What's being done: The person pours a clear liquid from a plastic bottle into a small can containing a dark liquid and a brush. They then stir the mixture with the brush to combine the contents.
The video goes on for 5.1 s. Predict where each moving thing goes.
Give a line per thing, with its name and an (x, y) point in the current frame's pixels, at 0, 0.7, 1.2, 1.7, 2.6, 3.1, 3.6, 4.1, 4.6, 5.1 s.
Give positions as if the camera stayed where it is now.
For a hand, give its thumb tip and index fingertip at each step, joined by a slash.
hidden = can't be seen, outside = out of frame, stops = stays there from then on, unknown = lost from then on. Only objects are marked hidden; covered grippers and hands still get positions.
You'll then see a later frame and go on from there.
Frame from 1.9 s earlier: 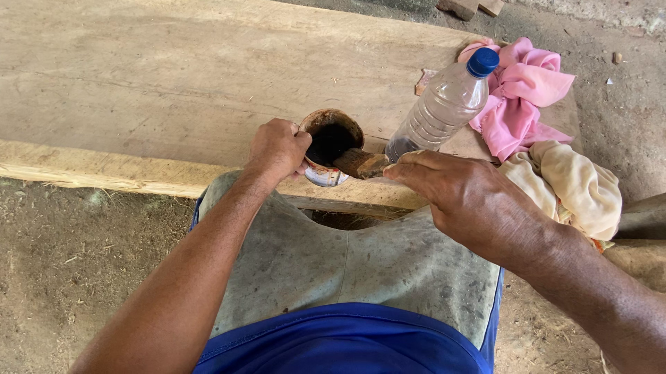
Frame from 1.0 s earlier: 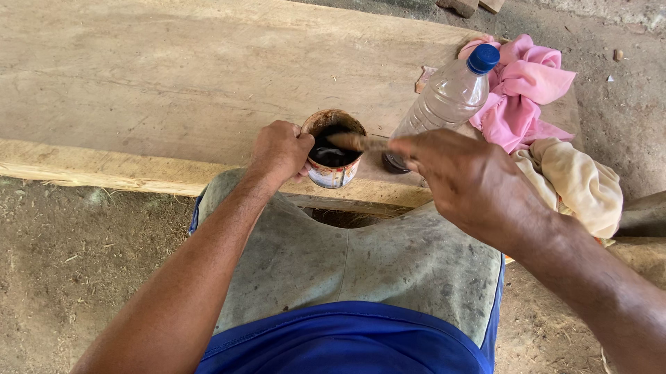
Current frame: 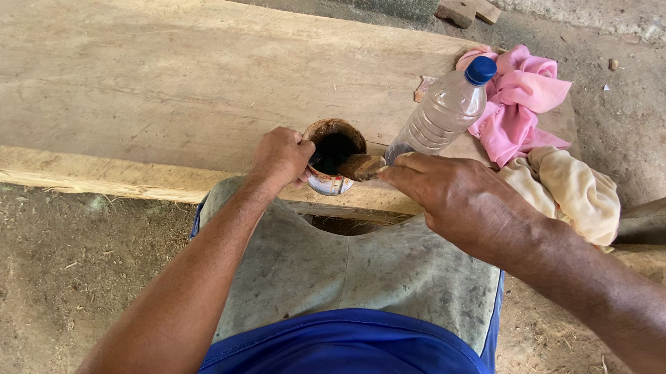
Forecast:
wooden-handled paintbrush: (377, 167) (381, 151) (383, 151) (387, 154) (384, 152) (382, 133) (397, 152) (390, 156) (383, 162) (390, 130)
right hand: (435, 198)/(388, 171) (408, 156)/(401, 147) (409, 152)/(405, 147) (405, 160)/(418, 152) (404, 164)/(404, 149) (418, 144)/(421, 150) (429, 138)/(439, 172) (418, 150)/(422, 165) (409, 179)/(405, 160) (423, 157)/(417, 133)

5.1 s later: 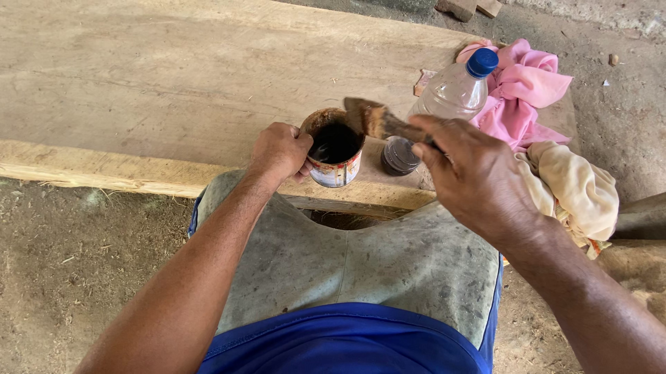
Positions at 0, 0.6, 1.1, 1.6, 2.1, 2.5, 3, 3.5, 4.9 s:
wooden-handled paintbrush: (389, 124) (388, 167) (389, 156) (389, 141) (428, 150) (394, 155) (398, 146) (388, 156) (384, 124)
left hand: (306, 137)/(309, 150) (306, 140)/(305, 145) (310, 141)/(309, 153) (312, 139)/(314, 151) (307, 137)/(310, 149) (308, 138)/(309, 152) (303, 142)/(301, 153) (306, 141)/(300, 140) (300, 139)/(301, 145)
right hand: (422, 151)/(417, 127) (456, 197)/(409, 172) (446, 178)/(404, 163) (437, 124)/(428, 122) (478, 132)/(470, 135) (426, 158)/(416, 144) (428, 160)/(422, 139) (418, 179)/(422, 160) (409, 153)/(403, 155)

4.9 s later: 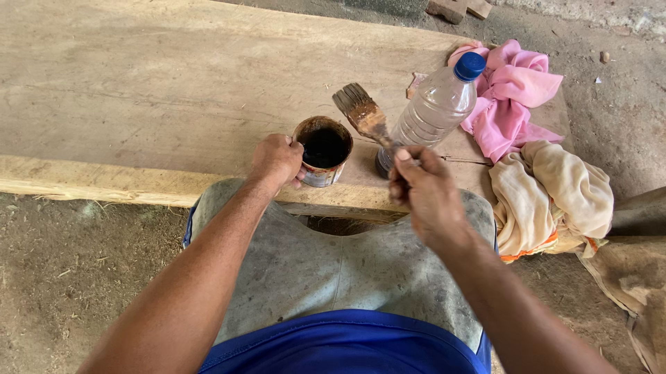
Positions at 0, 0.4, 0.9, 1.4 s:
wooden-handled paintbrush: (377, 129) (330, 129) (322, 140) (327, 143)
left hand: (296, 145)/(297, 151) (298, 146)/(296, 159) (296, 136)/(299, 157) (270, 135)/(264, 131)
right hand: (403, 157)/(396, 158) (350, 157)/(345, 155) (337, 169)/(334, 175) (375, 168)/(373, 173)

